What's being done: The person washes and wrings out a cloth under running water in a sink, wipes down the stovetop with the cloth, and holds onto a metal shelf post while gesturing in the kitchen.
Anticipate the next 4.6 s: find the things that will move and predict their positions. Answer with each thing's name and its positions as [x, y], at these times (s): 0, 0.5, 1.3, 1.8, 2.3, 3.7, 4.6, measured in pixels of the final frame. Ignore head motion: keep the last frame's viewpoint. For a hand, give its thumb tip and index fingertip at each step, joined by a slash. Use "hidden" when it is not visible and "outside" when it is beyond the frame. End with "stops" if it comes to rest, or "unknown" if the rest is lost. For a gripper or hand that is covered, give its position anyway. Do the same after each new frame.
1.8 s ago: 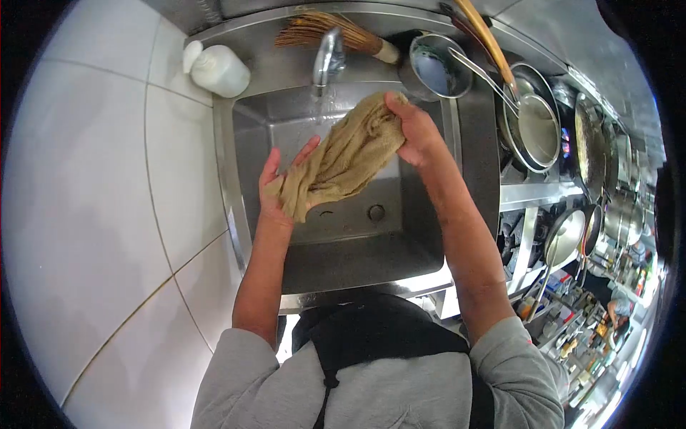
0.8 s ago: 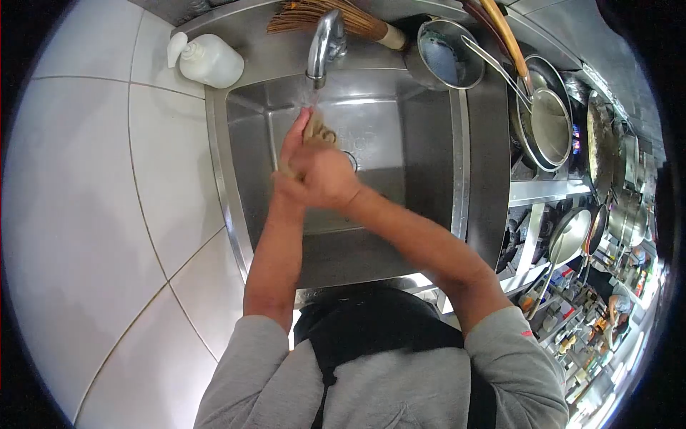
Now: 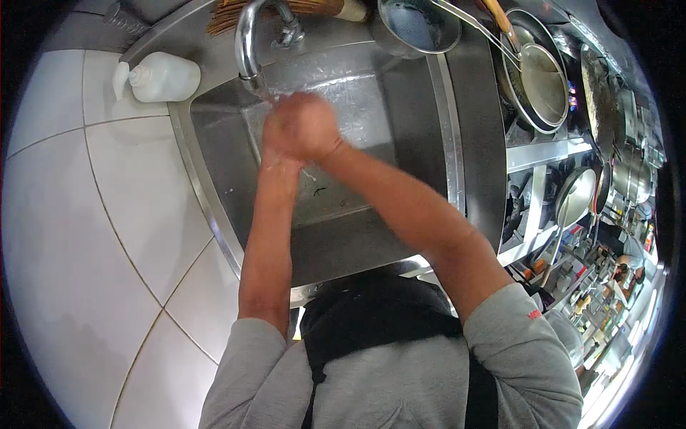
tan cloth: [293, 119] [306, 128] [301, 101] [297, 141] [263, 127] hidden hidden
left hand: [280, 105]/[301, 100] [272, 98]/[303, 97] [220, 136]/[225, 115] [262, 99]/[286, 89] [247, 127]/[241, 107] [263, 143]/[255, 133] [270, 132]/[271, 122]
right hand: [269, 122]/[283, 118] [325, 79]/[333, 73] [358, 81]/[353, 68] [260, 123]/[268, 118] [286, 124]/[290, 109] [302, 120]/[303, 106] [289, 109]/[302, 112]

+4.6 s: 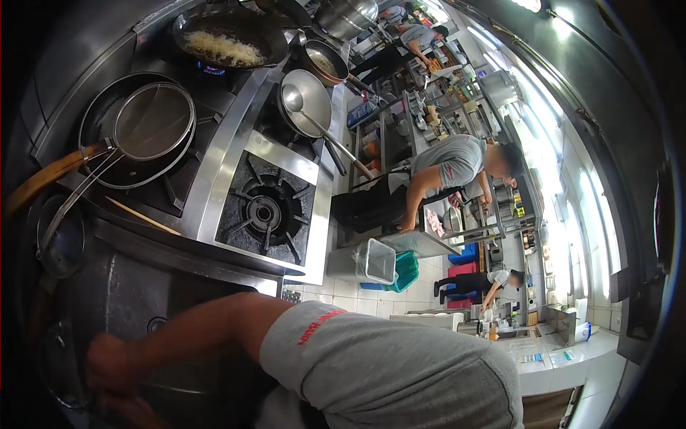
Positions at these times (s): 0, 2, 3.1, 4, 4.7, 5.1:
tan cloth: hidden hidden hidden [109, 342] [111, 366] [117, 365]
left hand: [122, 385]/[116, 377] [118, 388]/[112, 383] [113, 398]/[108, 393] [97, 376]/[99, 358] [127, 421]/[125, 423] [149, 412]/[143, 414]
right hand: [101, 386]/[105, 375] [108, 394]/[93, 367] [123, 384]/[124, 379] [125, 397]/[120, 392] [103, 310]/[98, 306] [96, 336]/[88, 333]

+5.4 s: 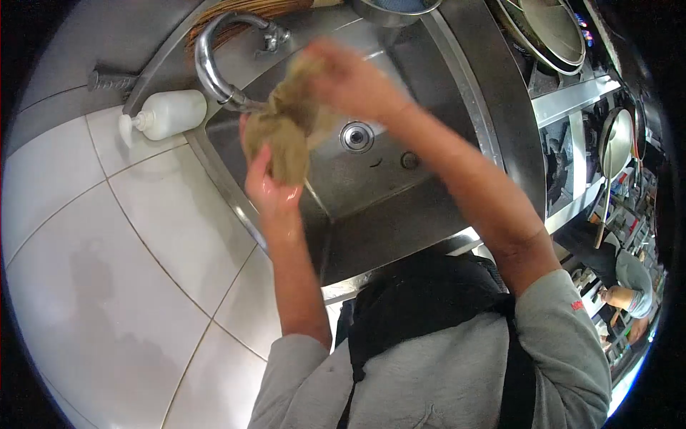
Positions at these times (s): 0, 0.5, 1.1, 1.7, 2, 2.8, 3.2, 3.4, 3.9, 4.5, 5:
tan cloth: [289, 120] [332, 106] [278, 116] [308, 118] [298, 110] [303, 120] [305, 119] [289, 105] [315, 130] [280, 110] [281, 111]
left hand: [262, 141]/[259, 125] [261, 112]/[284, 97] [235, 103]/[254, 89] [275, 117]/[296, 100] [279, 113]/[295, 104] [249, 124]/[262, 121] [251, 154]/[242, 167] [230, 124]/[249, 108] [254, 97]/[300, 80] [217, 122]/[233, 102] [283, 110]/[304, 101]
right hand: [308, 74]/[307, 62] [270, 161]/[282, 134] [285, 120]/[289, 129] [276, 176]/[294, 158] [275, 141]/[297, 128] [333, 114]/[344, 93] [372, 66]/[370, 50] [287, 68]/[293, 58] [277, 103]/[292, 88] [335, 108]/[345, 96] [287, 124]/[303, 116]

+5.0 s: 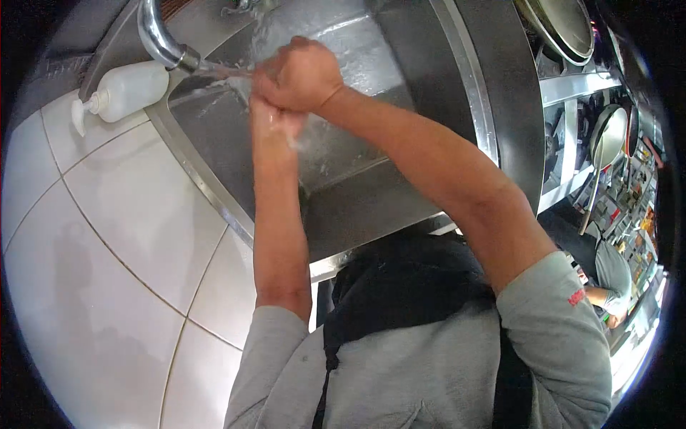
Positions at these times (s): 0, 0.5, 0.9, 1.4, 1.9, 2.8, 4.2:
tan cloth: [251, 77] [253, 78] [255, 79] [269, 78] [269, 75] [268, 70] [277, 70]
left hand: [254, 76]/[278, 65] [268, 60]/[289, 49] [183, 103]/[201, 92] [185, 121]/[214, 94] [243, 74]/[277, 64] [206, 86]/[228, 74] [204, 102]/[210, 96]
right hand: [257, 91]/[276, 82] [263, 77]/[279, 67] [331, 67]/[320, 59] [281, 34]/[277, 24] [253, 98]/[278, 85] [286, 68]/[292, 60] [322, 26]/[320, 23]

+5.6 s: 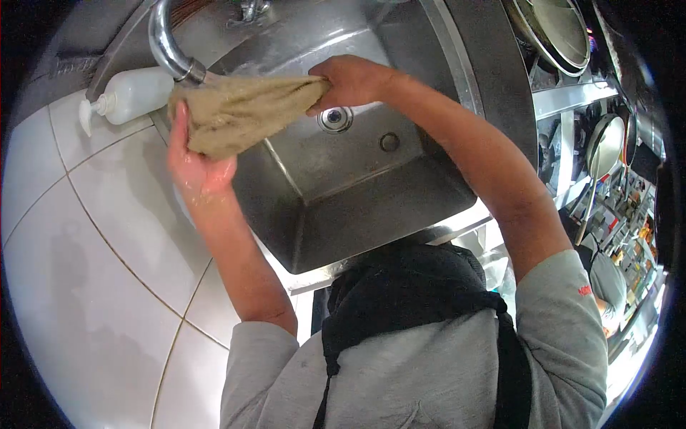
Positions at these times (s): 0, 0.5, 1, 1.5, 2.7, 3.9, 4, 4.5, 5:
tan cloth: [244, 109] [269, 109] [261, 110] hidden hidden [270, 89] [259, 80] [280, 69] [281, 72]
left hand: [178, 108]/[194, 87] [198, 152]/[186, 143] [156, 180]/[154, 163] [244, 79]/[273, 68] [256, 78]/[279, 69] [242, 75]/[258, 62] [251, 77]/[270, 63] [269, 81]/[281, 79] [257, 73]/[268, 71]
right hand: [308, 117]/[316, 91] [343, 72]/[343, 53] [368, 58]/[371, 43] [256, 111]/[273, 100] [255, 108]/[280, 98] [260, 54]/[280, 61] [257, 64]/[276, 59] [245, 129]/[258, 123] [249, 69]/[263, 79]

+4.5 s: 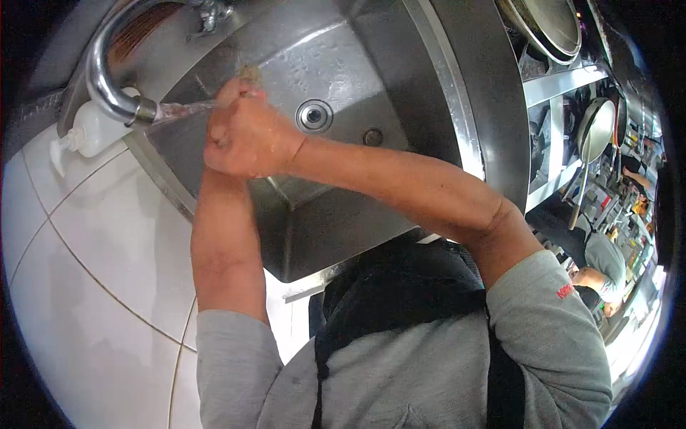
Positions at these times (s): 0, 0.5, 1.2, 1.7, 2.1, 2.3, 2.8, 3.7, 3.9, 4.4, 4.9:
tan cloth: [249, 78] [250, 81] [252, 85] [293, 125] [298, 117] [260, 101] [257, 97] [252, 90] [227, 85] [298, 97] [392, 139]
left hand: [239, 91]/[252, 87] [226, 85]/[238, 80] [254, 94]/[256, 88] [290, 117]/[297, 93] [311, 110]/[278, 91] [278, 107]/[270, 102] [274, 98]/[262, 87] [247, 94]/[240, 81] [243, 89]/[241, 90] [295, 110]/[286, 90] [285, 46]/[198, 45]
right hand: [216, 151]/[229, 141] [215, 84]/[231, 92] [213, 137]/[230, 132] [288, 91]/[299, 89] [285, 96]/[284, 84] [271, 81]/[244, 61] [299, 103]/[299, 100] [263, 116]/[269, 111] [226, 78]/[211, 67] [311, 111]/[314, 104] [384, 187]/[386, 155]

